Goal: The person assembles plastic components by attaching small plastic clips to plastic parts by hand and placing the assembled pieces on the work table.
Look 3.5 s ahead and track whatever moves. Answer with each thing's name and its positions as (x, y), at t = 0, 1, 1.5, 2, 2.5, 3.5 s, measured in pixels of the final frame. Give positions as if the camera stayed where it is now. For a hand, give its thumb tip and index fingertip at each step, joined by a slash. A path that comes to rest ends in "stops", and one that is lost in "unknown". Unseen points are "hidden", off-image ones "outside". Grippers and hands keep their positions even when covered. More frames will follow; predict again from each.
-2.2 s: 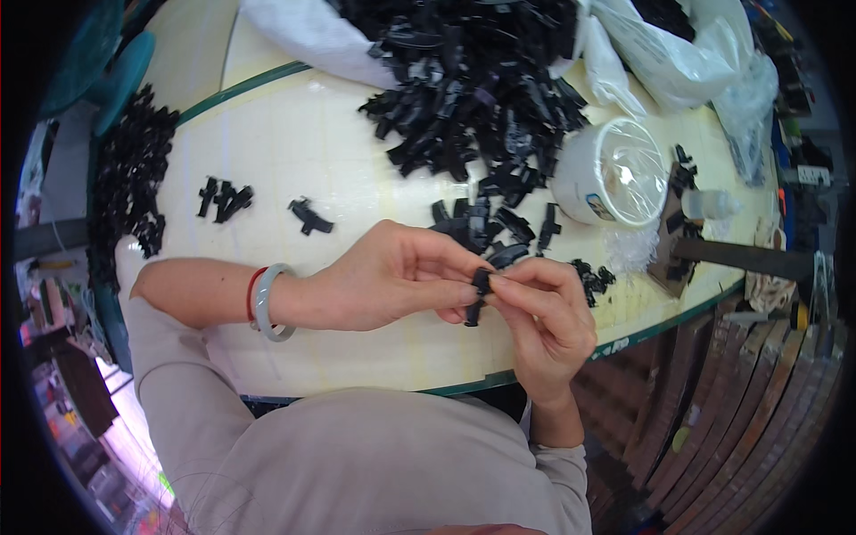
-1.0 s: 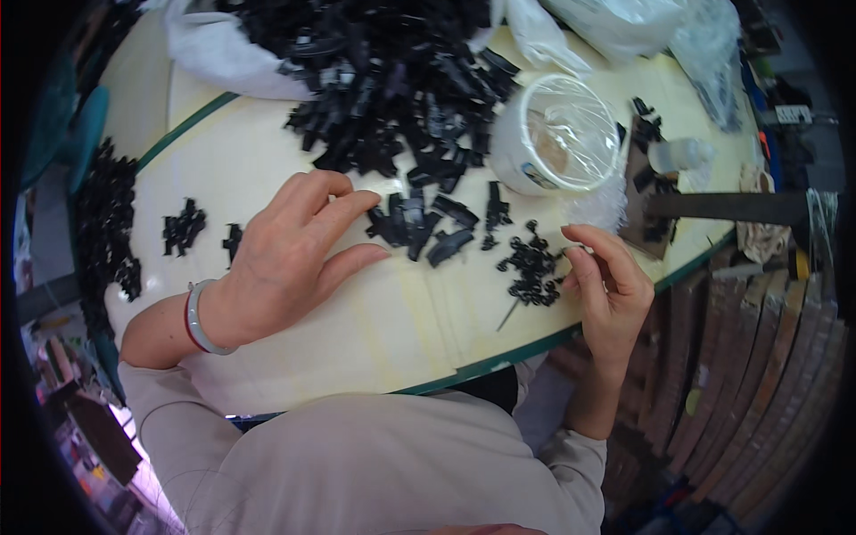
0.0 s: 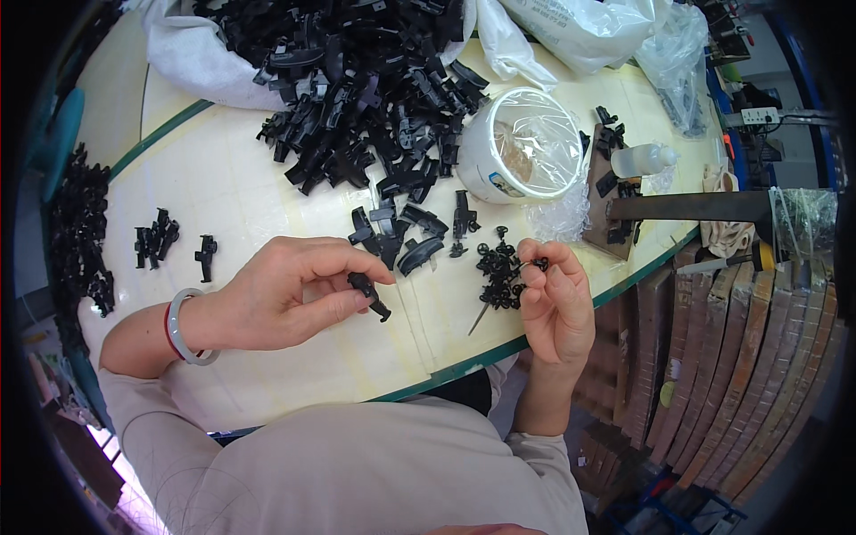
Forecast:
black curved plastic part: (369, 296) (379, 267) (377, 268) (383, 269) (379, 267) (375, 264)
small black plastic clip: (540, 265) (580, 212) (537, 152) (449, 251) (409, 253) (403, 251)
left hand: (357, 302)/(380, 287) (372, 278)/(398, 245) (371, 274)/(394, 243) (381, 267)/(402, 246) stops
right hand: (557, 268)/(539, 246) (581, 227)/(588, 203) (565, 162)/(554, 139) (458, 262)/(454, 239) (420, 263)/(416, 245) (415, 261)/(413, 243)

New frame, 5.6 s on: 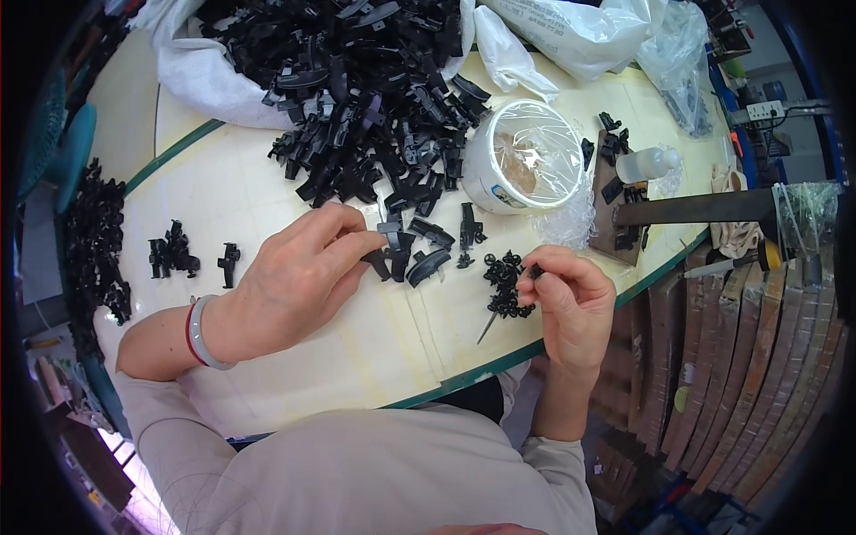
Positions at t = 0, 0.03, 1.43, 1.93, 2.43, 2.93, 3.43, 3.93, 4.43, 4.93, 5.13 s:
black curved plastic part: (377, 262) (377, 262) (382, 257) (388, 259) (405, 281) (387, 280) (417, 287) (414, 288) (412, 291) (385, 301) (301, 269)
small black plastic clip: (535, 272) (534, 272) hidden (488, 289) (546, 255) (535, 156) (485, 262) (429, 272) (418, 275) hidden hidden
left hand: (355, 272)/(374, 244) (354, 272)/(374, 244) (375, 261)/(371, 232) (382, 273)/(379, 236) (383, 277)/(387, 263) (387, 260)/(417, 233) (402, 280)/(423, 270) (398, 281)/(423, 263) (397, 283)/(418, 267) (369, 293)/(385, 274) (286, 270)/(294, 249)
right hand: (541, 281)/(539, 260) (539, 281)/(537, 261) (458, 319)/(452, 300) (489, 303)/(488, 289) (541, 263)/(551, 246) (554, 166)/(550, 149) (485, 275)/(493, 255) (437, 283)/(438, 269) (426, 289)/(430, 269) (416, 300)/(413, 278) (524, 280)/(532, 254)

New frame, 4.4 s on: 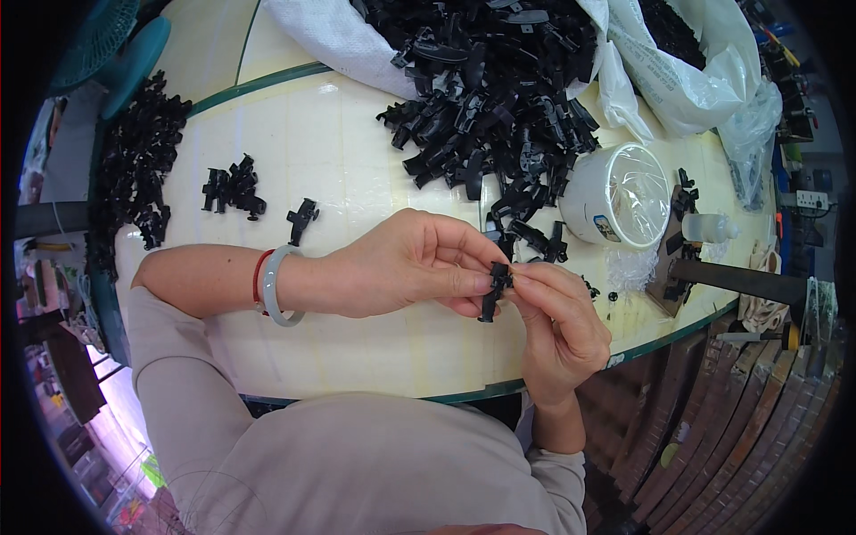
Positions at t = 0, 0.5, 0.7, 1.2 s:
black curved plastic part: (494, 292) (466, 295) (377, 240) hidden
left hand: (483, 280)/(502, 269) (450, 283)/(467, 267) (362, 238)/(374, 218) (376, 231)/(394, 194)
right hand: (508, 293)/(522, 276) (494, 301)/(507, 280) (587, 306)/(604, 284) (598, 296)/(605, 292)

